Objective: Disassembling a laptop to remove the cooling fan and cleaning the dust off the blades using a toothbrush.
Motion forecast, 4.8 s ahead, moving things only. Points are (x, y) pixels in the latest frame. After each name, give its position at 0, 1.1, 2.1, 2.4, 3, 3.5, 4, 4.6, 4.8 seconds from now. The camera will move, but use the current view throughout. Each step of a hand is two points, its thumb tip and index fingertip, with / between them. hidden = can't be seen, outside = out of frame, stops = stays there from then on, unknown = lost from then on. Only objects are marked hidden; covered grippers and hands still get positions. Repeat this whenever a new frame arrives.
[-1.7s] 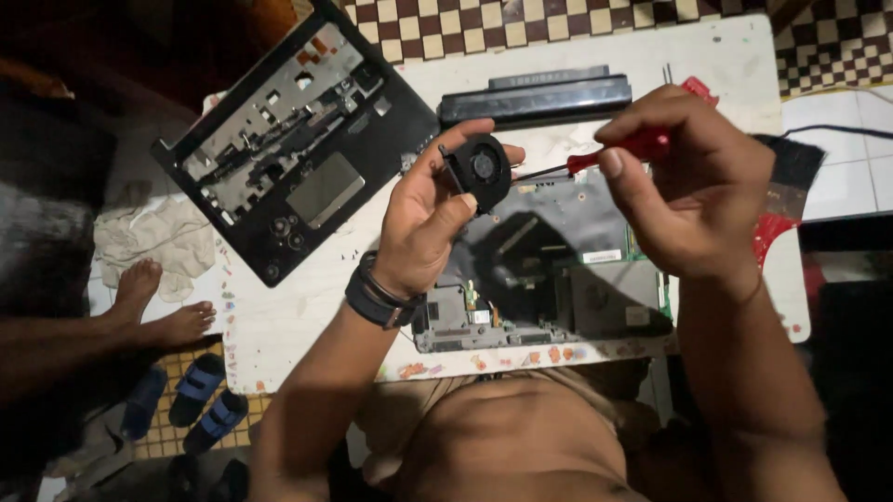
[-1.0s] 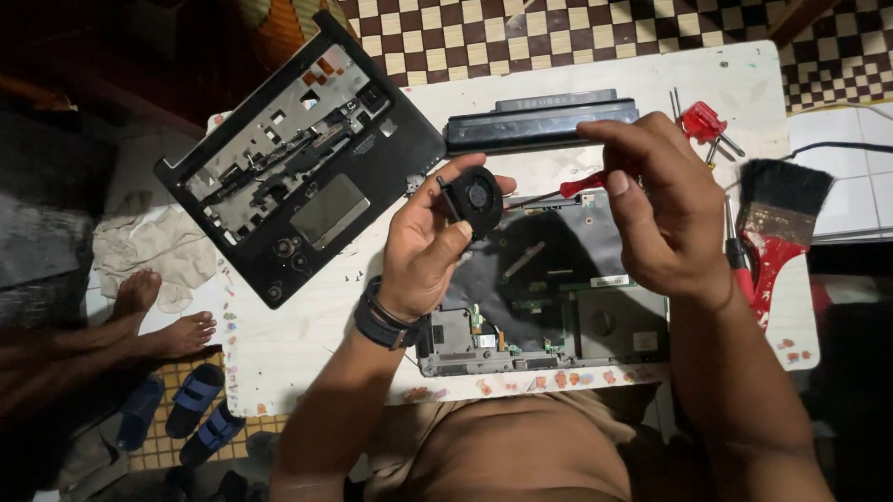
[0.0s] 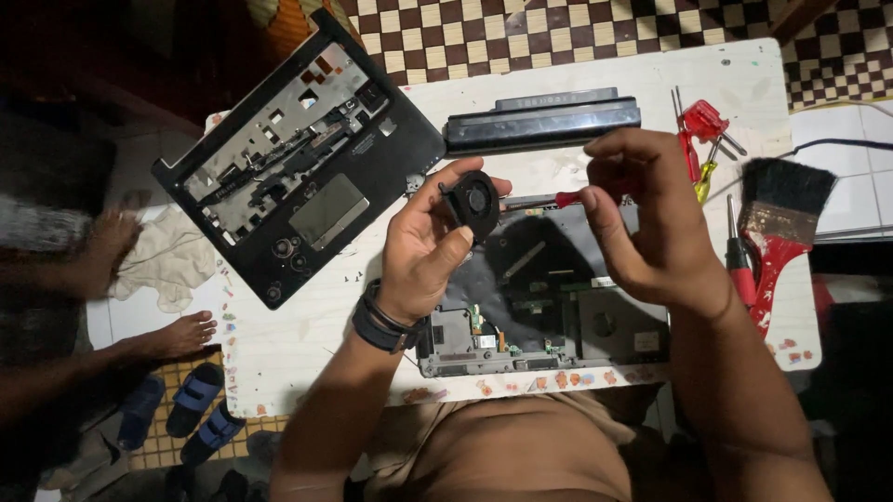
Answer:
black laptop cooling fan: (473, 204) (482, 210) (487, 221) (490, 229) (501, 239) stops
small red-handled screwdriver: (572, 199) (578, 209) (602, 173) (610, 183) (588, 224) (576, 242) (576, 244) (568, 240) (565, 236)
left hand: (470, 230)/(478, 165) (479, 237)/(487, 171) (471, 255)/(486, 193) (467, 261)/(491, 199) (474, 269)/(503, 207) (482, 273)/(498, 214) (482, 277)/(498, 220) (487, 273)/(522, 198) (490, 269)/(523, 199)
right hand: (590, 196)/(600, 148) (600, 183)/(593, 185) (618, 181)/(616, 146) (591, 232)/(573, 184) (532, 265)/(540, 207) (519, 270)/(535, 227) (525, 271)/(534, 216) (517, 282)/(521, 232) (519, 280)/(520, 237)

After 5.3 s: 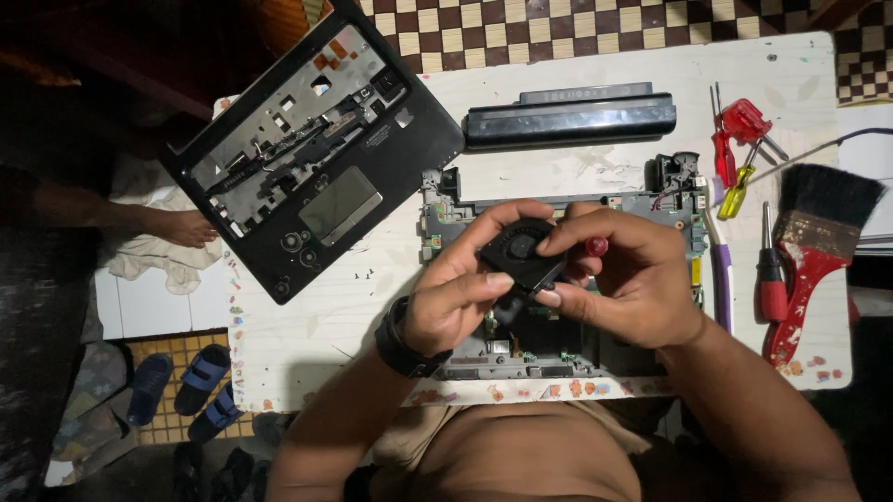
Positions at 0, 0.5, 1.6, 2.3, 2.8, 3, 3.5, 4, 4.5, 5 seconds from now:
small red-handled screwdriver: (596, 247) (596, 240) (574, 259) (569, 261) (571, 262) (573, 258) (576, 251) (578, 251) (574, 245) (578, 241)
left hand: (506, 278)/(549, 210) (509, 277)/(547, 211) (499, 281)/(534, 217) (502, 281)/(537, 218) (505, 284)/(541, 220) (506, 281)/(541, 217) (509, 290)/(542, 220) (508, 290)/(544, 217) (512, 288)/(547, 210) (519, 287)/(525, 264)

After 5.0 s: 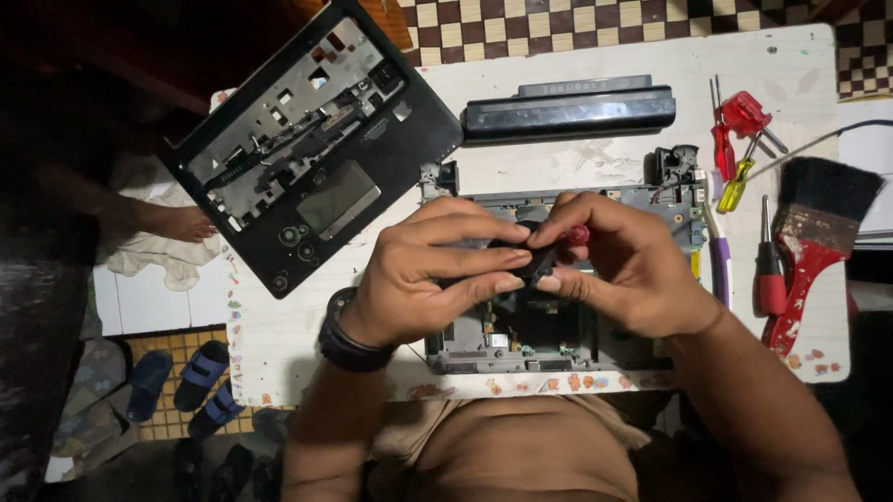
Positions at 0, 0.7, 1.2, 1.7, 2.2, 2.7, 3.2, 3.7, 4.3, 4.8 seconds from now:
black laptop cooling fan: (523, 257) (537, 251) (540, 250) (541, 250) (543, 249) (543, 249) (539, 250) (544, 248) stops
small red-handled screwdriver: (576, 234) (580, 217) (582, 214) (585, 213) (582, 207) (583, 211) (587, 216) (585, 210) stops
left hand: (517, 281)/(524, 258) (518, 258)/(529, 244) (522, 259)/(532, 241) (521, 259)/(535, 244) (521, 261)/(539, 243) (523, 257)/(536, 236) (521, 259)/(532, 238) (523, 256)/(534, 235) (526, 254)/(536, 237) (530, 256)/(541, 238)
right hand: (544, 281)/(536, 242) (543, 267)/(539, 228) (547, 266)/(540, 230) (552, 264)/(545, 231) (552, 264)/(545, 231) (546, 262)/(543, 233) (545, 261)/(542, 234) (550, 263)/(541, 225) (554, 262)/(542, 226) (558, 260)/(548, 230)

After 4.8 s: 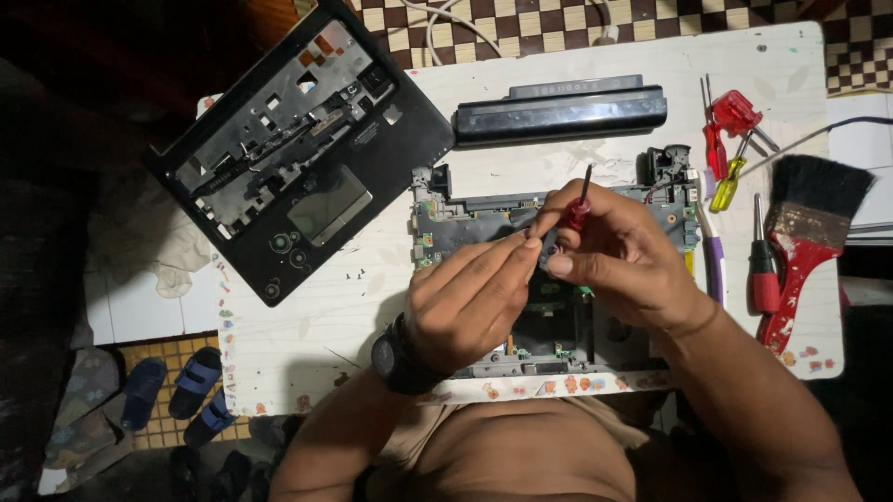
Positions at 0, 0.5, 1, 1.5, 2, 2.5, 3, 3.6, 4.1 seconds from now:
black laptop cooling fan: (543, 252) (540, 253) (536, 256) (519, 265) (525, 266) (526, 283) (511, 287) (500, 301) (495, 316)
small red-handled screwdriver: (579, 209) (580, 208) (584, 220) (580, 232) (618, 220) (591, 246) (583, 289) (619, 331) (650, 360)
left hand: (524, 261)/(535, 243) (513, 266)/(531, 242) (518, 268)/(528, 245) (530, 292)/(522, 214) (531, 296)/(533, 229) (540, 306)/(538, 245) (515, 338)/(507, 228) (497, 344)/(505, 245) (489, 359)/(510, 273)
right hand: (552, 265)/(541, 234) (548, 266)/(538, 235) (545, 271)/(538, 231) (546, 289)/(537, 255) (588, 237)/(579, 215) (553, 261)/(582, 289) (547, 303)/(548, 307) (637, 347)/(627, 328) (682, 364)/(682, 354)

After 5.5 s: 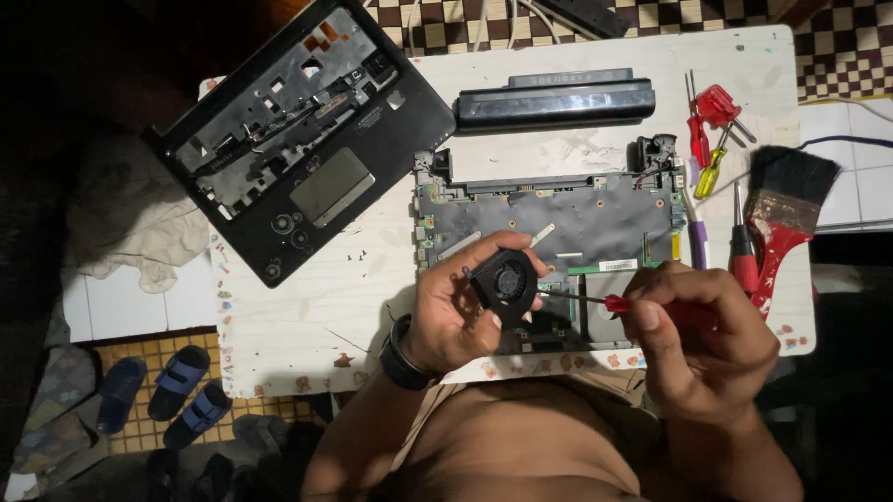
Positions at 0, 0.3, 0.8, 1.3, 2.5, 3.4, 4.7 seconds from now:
small red-handled screwdriver: (622, 305) (621, 306) (618, 299) (609, 299) (605, 284) (598, 278) (600, 272)
left hand: (498, 316)/(526, 243) (498, 311)/(528, 242) (512, 307)/(534, 246) (513, 300)/(529, 233) (512, 297)/(524, 231) (502, 294)/(514, 225) (503, 293)/(515, 226)
right hand: (645, 303)/(649, 304) (640, 312)/(641, 307) (644, 304)/(638, 296) (636, 314)/(615, 269) (638, 277)/(634, 231) (635, 268)/(638, 252) (632, 264)/(610, 229)

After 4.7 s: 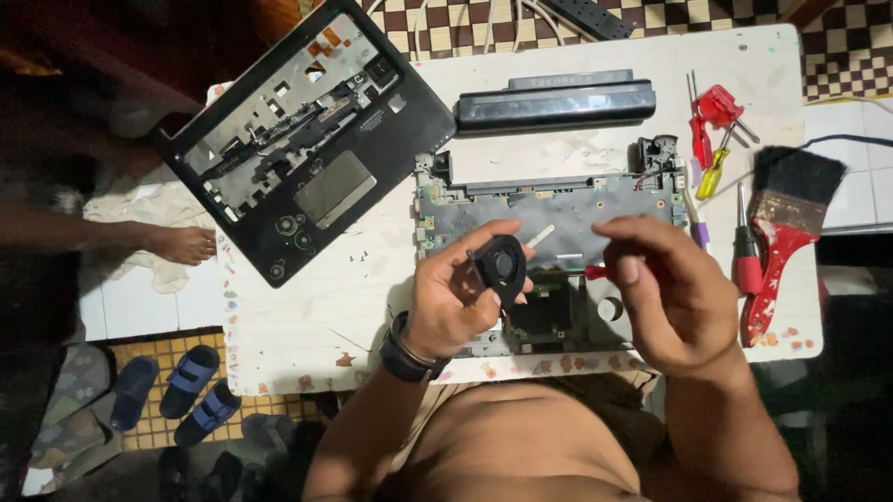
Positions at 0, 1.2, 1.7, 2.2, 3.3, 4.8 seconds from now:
right hand: (629, 264)/(608, 229) (666, 270)/(624, 237) (628, 276)/(612, 245) (623, 282)/(627, 246) (636, 250)/(605, 235) (626, 284)/(610, 254)

